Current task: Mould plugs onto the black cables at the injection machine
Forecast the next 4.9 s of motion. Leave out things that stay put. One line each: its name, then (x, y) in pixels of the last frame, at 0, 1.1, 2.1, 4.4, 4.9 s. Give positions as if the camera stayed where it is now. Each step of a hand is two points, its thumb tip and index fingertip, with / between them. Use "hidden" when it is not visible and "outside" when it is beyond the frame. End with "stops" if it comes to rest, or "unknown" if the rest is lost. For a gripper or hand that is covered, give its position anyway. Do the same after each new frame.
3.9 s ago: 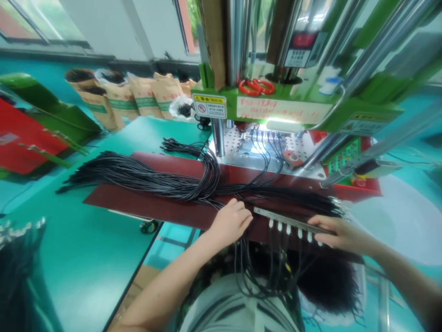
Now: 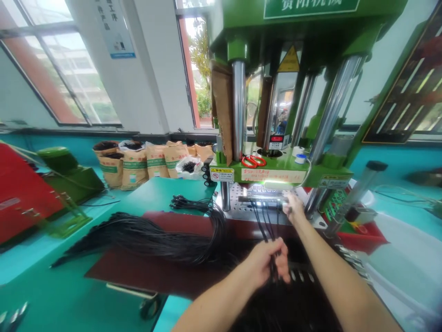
slotted metal jig bar: (298, 267) (298, 267) (311, 275) (266, 195) hidden
slotted metal jig bar: (263, 199) (281, 219) hidden hidden hidden
small bunch of black cables: (298, 290) (298, 290) outside (272, 223) (272, 219)
small bunch of black cables: (272, 240) (192, 202) hidden hidden hidden
left hand: (280, 237)/(283, 250) (189, 192)/(192, 197) outside unknown
right hand: (286, 192)/(287, 197) (304, 227)/(303, 224) (349, 288)/(338, 287) (276, 198)/(276, 206) (280, 196)/(279, 196)

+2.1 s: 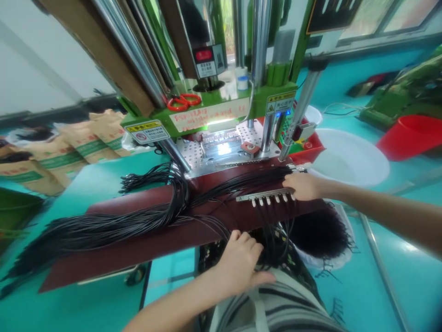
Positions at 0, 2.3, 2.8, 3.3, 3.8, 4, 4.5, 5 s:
slotted metal jig bar: (266, 194) (222, 141) hidden hidden hidden hidden hidden hidden
small bunch of black cables: (273, 235) (236, 166) (236, 162) (236, 163) (233, 163) (235, 165) (232, 166) (233, 163)
right hand: (294, 191)/(288, 193) (234, 140)/(236, 149) (239, 138)/(239, 138) (235, 140)/(233, 140) (233, 141)/(231, 141) (229, 139)/(227, 141) (224, 141)/(226, 143) (226, 142)/(226, 141)

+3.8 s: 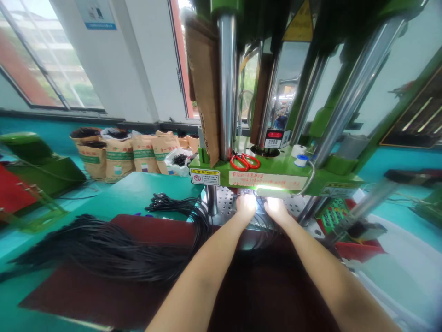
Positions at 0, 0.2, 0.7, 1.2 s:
left hand: (251, 200)/(252, 199) (258, 200)/(258, 197) stops
right hand: (268, 202)/(265, 200) (265, 199)/(261, 199) (259, 198)/(259, 201) (260, 200)/(259, 198)

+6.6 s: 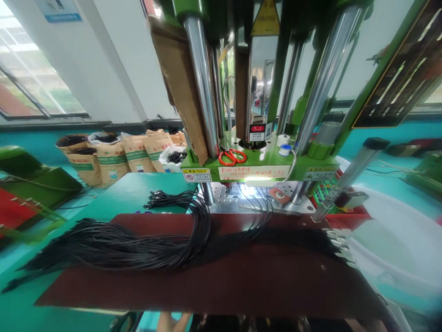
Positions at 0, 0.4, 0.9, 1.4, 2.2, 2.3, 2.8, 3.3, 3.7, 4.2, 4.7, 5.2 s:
small bunch of black cables: hidden hidden hidden hidden (299, 231) (302, 229) (303, 217) (283, 215) (304, 263) (275, 253) (308, 266) (311, 274)
left hand: (189, 298)/(182, 288) (190, 300)/(182, 293) (190, 303)/(180, 296) outside/(175, 315) (290, 233)/(287, 232) (292, 230)/(290, 229) (294, 225)/(287, 229) (282, 227)/(275, 227) (299, 283)/(292, 286) (286, 251)/(287, 261) (317, 268)/(317, 283) (320, 255)/(325, 268)

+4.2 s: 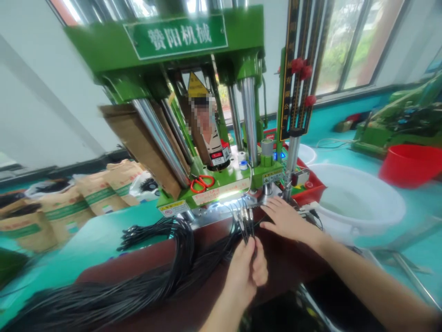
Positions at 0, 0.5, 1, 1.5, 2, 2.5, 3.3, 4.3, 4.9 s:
small bunch of black cables: (249, 242) (277, 242) (280, 247) (282, 249) (290, 254) (290, 248) (304, 263) (266, 240) (283, 256)
left hand: (255, 236)/(260, 245) (283, 241)/(287, 253) (284, 229)/(292, 239) (283, 232)/(290, 242) (288, 240)/(291, 248) (277, 214)/(282, 225) (309, 256)/(313, 268) (267, 219)/(270, 227) (298, 239)/(292, 241)
right hand: (263, 225)/(259, 215) (277, 203)/(266, 200) (275, 212)/(263, 214) (281, 221)/(275, 204) (284, 230)/(278, 227) (298, 224)/(296, 223) (297, 230)/(284, 214) (264, 209)/(258, 209) (296, 228)/(299, 241)

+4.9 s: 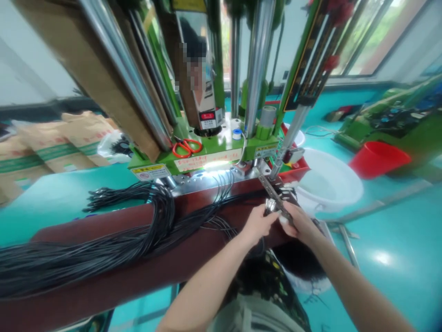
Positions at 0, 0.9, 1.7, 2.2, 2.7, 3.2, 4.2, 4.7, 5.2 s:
slotted metal jig bar: (275, 196) (273, 193) (274, 194) (272, 194) (270, 196) (268, 198) (265, 206) stops
small bunch of black cables: (265, 226) (268, 228) (263, 229) (257, 228) (258, 231) (254, 233) (253, 241) (251, 244) (251, 245)
left hand: (283, 212)/(275, 213) (283, 216)/(277, 218) (278, 209)/(270, 215) (261, 199)/(263, 206) (274, 205)/(265, 213) (256, 199)/(258, 216) (257, 204)/(255, 228) (258, 207)/(251, 227) (250, 204)/(247, 228)
right hand: (282, 203)/(282, 214) (282, 206)/(274, 205) (284, 207)/(276, 200) (282, 206)/(276, 199) (282, 208)/(274, 199) (280, 210)/(272, 201) (279, 215)/(268, 207) (278, 219)/(267, 209) (280, 219)/(268, 209)

